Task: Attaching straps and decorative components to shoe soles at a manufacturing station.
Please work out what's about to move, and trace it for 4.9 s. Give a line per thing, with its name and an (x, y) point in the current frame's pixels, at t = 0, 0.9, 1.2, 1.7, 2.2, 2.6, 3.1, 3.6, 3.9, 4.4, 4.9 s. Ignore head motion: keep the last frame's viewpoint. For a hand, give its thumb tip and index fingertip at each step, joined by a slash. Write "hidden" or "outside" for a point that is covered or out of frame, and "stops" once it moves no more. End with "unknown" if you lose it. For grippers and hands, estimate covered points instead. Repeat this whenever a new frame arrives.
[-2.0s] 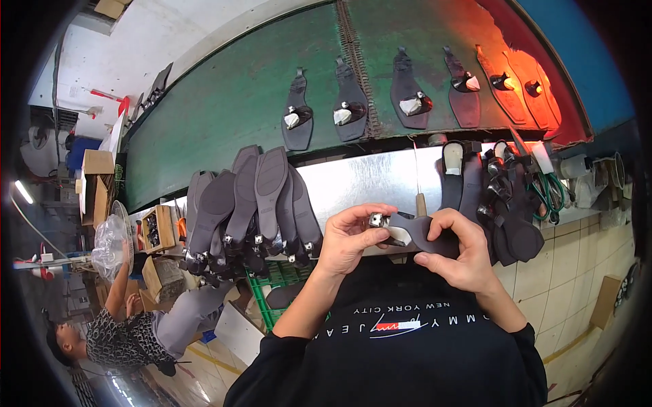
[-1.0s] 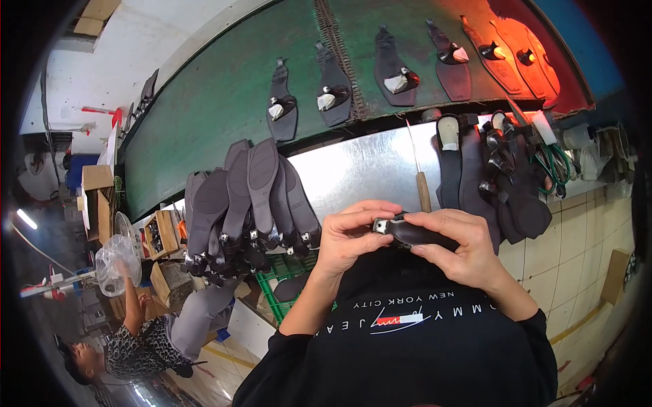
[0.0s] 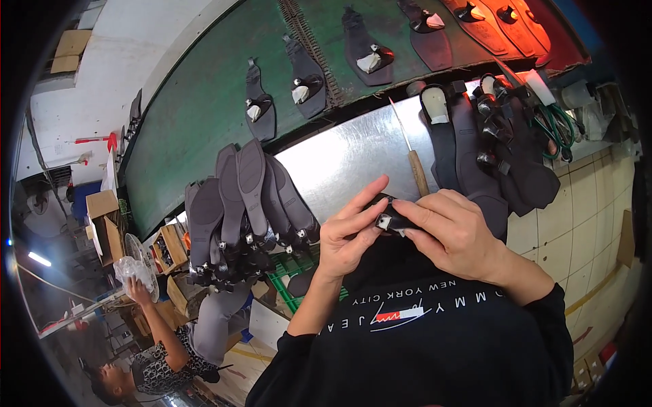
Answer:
dark grey shoe sole: (405, 224) (413, 210) (421, 217) (410, 210) (404, 218) (416, 216) (324, 160) (337, 124) (385, 122) (397, 123) (397, 116)
glossy black heel with metal tip: (387, 218) (388, 206) (391, 202) (383, 207) (387, 218) (390, 218) (266, 238) (313, 211) (349, 206) (346, 195) (341, 199)
wooden-handled metal awl: (412, 152) (412, 152) (412, 152) (412, 152) (412, 152) (412, 152) (412, 152) (400, 185) (392, 206) (402, 207) (403, 197)
left hand: (379, 227)/(386, 200) (388, 215)/(393, 183) (390, 208)/(396, 179) (370, 197)/(383, 170) (380, 199)/(399, 193) (393, 211)/(401, 204) (261, 225)/(264, 209) (310, 185)/(313, 188) (342, 177)/(353, 178) (327, 170)/(353, 169) (306, 174)/(351, 178)
right hand: (414, 233)/(403, 206) (416, 228)/(409, 218) (416, 230)/(416, 216) (413, 234)/(410, 222) (411, 218)/(423, 213) (414, 215)/(422, 206) (447, 107)/(441, 87) (406, 196)/(387, 174) (390, 211)/(377, 175) (400, 209)/(388, 180) (400, 194)/(385, 192)

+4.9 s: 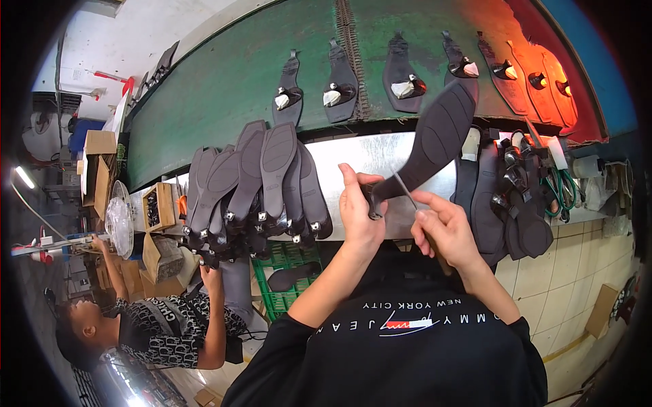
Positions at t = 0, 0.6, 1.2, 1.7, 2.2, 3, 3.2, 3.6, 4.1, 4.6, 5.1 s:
dark grey shoe sole: (433, 142) (365, 125) (378, 133) (358, 114) (264, 169) (293, 170) stops
glossy black heel with metal tip: (373, 200) (373, 206) (394, 214) (356, 207) hidden hidden hidden (277, 237) stops
dark grey shoe sole: (288, 94) (288, 94) (288, 94) (288, 94) (288, 94) (292, 81) (306, 76) (266, 30) (492, 176) (427, 215) (420, 222)
glossy black heel with metal tip: (287, 99) (287, 99) (287, 99) (287, 99) (287, 99) (285, 89) (293, 85) (233, 28) (385, 174) (383, 207) (381, 210)
wooden-handled metal awl: (421, 216) (421, 216) (433, 194) hidden hidden (432, 181) stops
left hand: (339, 169)/(378, 185) (340, 162)/(378, 178) (363, 174)/(394, 179) (345, 191)/(349, 184) (247, 210)/(242, 208) (290, 90)/(281, 95) (296, 93)/(287, 85) (257, 27)/(243, 28) (379, 177)/(391, 158) (381, 217)/(380, 192) (379, 222)/(379, 197)
right hand: (422, 211)/(407, 207) (411, 226)/(412, 218) (410, 200)/(414, 195) (376, 198)/(369, 191) (404, 175)/(398, 149) (427, 176)/(430, 149) (432, 174)/(433, 149) (446, 161)/(442, 145) (490, 170)/(503, 156) (431, 236)/(429, 198) (430, 237)/(423, 208)

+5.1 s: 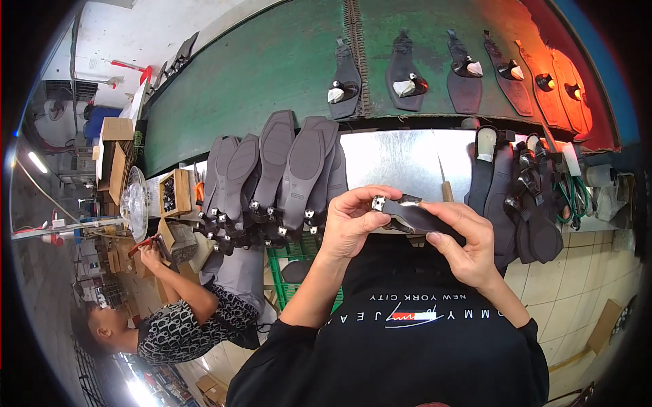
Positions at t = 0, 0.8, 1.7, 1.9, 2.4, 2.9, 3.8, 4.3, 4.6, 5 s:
dark grey shoe sole: (426, 221) (421, 224) (421, 226) (426, 222) (425, 225) (426, 233) (416, 230) (410, 235) (411, 238) (384, 219)
glossy black heel with metal tip: (388, 207) (395, 215) (409, 221) (409, 215) (404, 215) (403, 214) (396, 222) (390, 227) (389, 235) (332, 227)
left hand: (385, 218)/(386, 194) (390, 231)/(394, 202) (391, 232)/(408, 210) (392, 222)/(407, 198) (399, 227)/(409, 199) (397, 223)/(407, 198) (388, 208)/(401, 198) (390, 218)/(404, 217) (394, 225)/(401, 225) (340, 225)/(343, 212)
right hand: (435, 237)/(429, 207) (434, 238)/(426, 211) (430, 240)/(424, 213) (433, 229)/(427, 213) (428, 234)/(423, 228) (420, 244)/(421, 230) (420, 233)/(427, 213) (413, 233)/(425, 229) (411, 236)/(420, 230) (409, 213)/(409, 202)

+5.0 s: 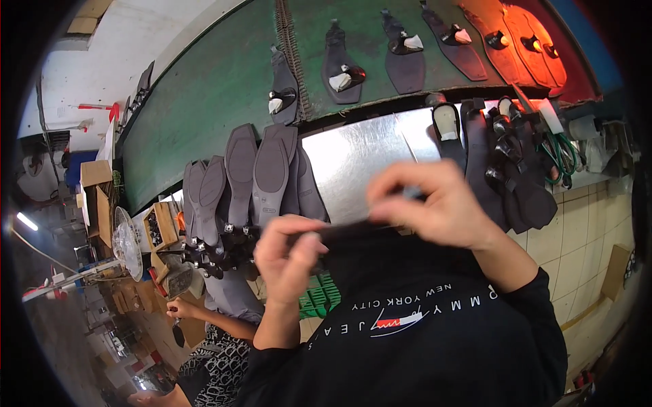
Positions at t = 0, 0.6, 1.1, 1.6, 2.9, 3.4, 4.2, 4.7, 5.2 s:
dark grey shoe sole: (351, 226) (349, 140) (390, 101) (416, 115) (384, 79) (279, 160) (300, 170) stops
glossy black heel with metal tip: (297, 244) (308, 217) (341, 196) (353, 182) (348, 163) (273, 225) hidden hidden hidden
dark grey shoe sole: (283, 92) (283, 92) (283, 92) (283, 92) (283, 92) (283, 92) (253, 97) (250, 49) (539, 208)
glossy black heel with metal tip: (281, 101) (281, 101) (281, 101) (281, 101) (281, 101) (281, 101) (244, 107) (226, 64) (329, 167)
wooden-handled metal awl: (410, 151) (391, 186) (379, 208) (376, 206) (397, 188) (424, 190) (383, 146) hidden hidden
left hand: (311, 236)/(313, 222) (302, 197)/(309, 204) (342, 159)/(354, 159) (318, 143)/(350, 147) (336, 122)/(349, 128) (249, 216)/(261, 203) (257, 100)/(241, 103) (236, 57)/(228, 59) (305, 153)/(313, 149)
right hand: (381, 212)/(380, 201) (415, 185)/(417, 154) (389, 210)/(383, 169) (389, 212)/(386, 164) (398, 197)/(402, 194) (424, 195)/(421, 205) (380, 163)/(379, 147) (390, 162)/(397, 149) (488, 222)/(506, 167)

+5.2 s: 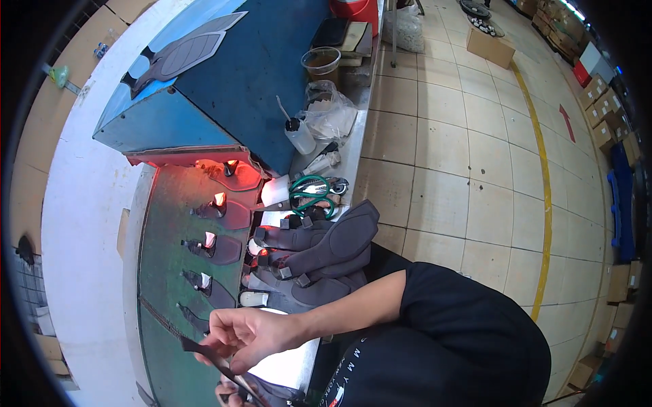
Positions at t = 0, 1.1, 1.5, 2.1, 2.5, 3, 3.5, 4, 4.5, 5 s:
dark grey shoe sole: (219, 364) (244, 361) (278, 360) (279, 362) (277, 365) (278, 365) (282, 360) (285, 358) (296, 359) (291, 357)
glossy black heel with metal tip: (230, 393) (260, 377) (269, 373) (270, 372) (271, 373) (274, 373) (276, 369) (278, 364) stops
left hand: (228, 391)/(230, 385) (267, 379)/(253, 368) (286, 375)/(267, 365) (289, 374)/(271, 364) (292, 370)/(271, 360) (295, 374)/(273, 362) (292, 371)/(273, 354) (291, 366)/(274, 350) (294, 365)/(282, 348) (293, 364)/(284, 346)
right hand: (240, 375)/(224, 343) (272, 372)/(239, 352) (299, 356)/(272, 350) (300, 358)/(276, 354) (294, 362)/(271, 358) (301, 364)/(270, 359) (293, 357)/(275, 354) (299, 355)/(291, 358) (314, 361)/(301, 358) (309, 356)/(299, 357)

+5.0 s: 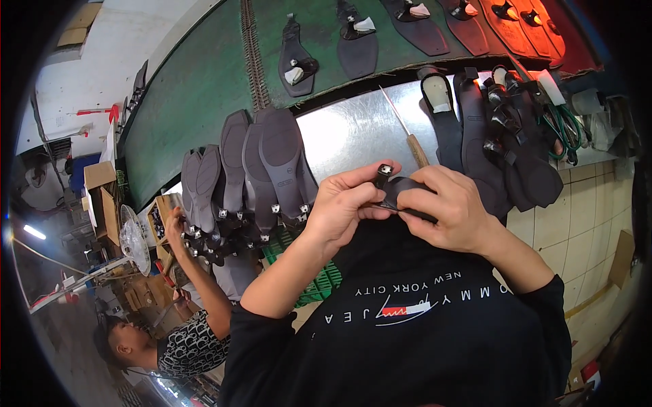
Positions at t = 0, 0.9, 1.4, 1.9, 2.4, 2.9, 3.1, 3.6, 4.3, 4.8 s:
dark grey shoe sole: (407, 193) (395, 206) (402, 209) (266, 134) (242, 76) (383, 66) (390, 63) (405, 63) (416, 72) (443, 71)
glossy black heel with metal tip: (383, 181) (378, 207) (374, 215) (226, 227) (251, 169) (343, 158) (347, 155) (347, 137) (357, 133) (371, 126)
wooden-handled metal awl: hidden hidden hidden hidden (381, 124) (388, 172) (387, 161) (415, 142) (443, 141) (417, 146)
left hand: (380, 193)/(392, 166) (378, 199)/(391, 187) (383, 200)/(388, 201) (213, 203)/(225, 186) (237, 146)/(242, 175) (338, 120)/(349, 116) (338, 122)/(354, 120) (343, 93)/(359, 96) (306, 93)/(350, 99) (333, 75)/(368, 84)
right hand: (411, 211)/(410, 202) (407, 206)/(416, 204) (401, 209)/(410, 200) (394, 112)/(393, 93) (394, 144)/(382, 118) (389, 174)/(382, 125) (393, 165)/(382, 125) (417, 154)/(396, 116) (443, 142)/(421, 131) (418, 158)/(421, 156)

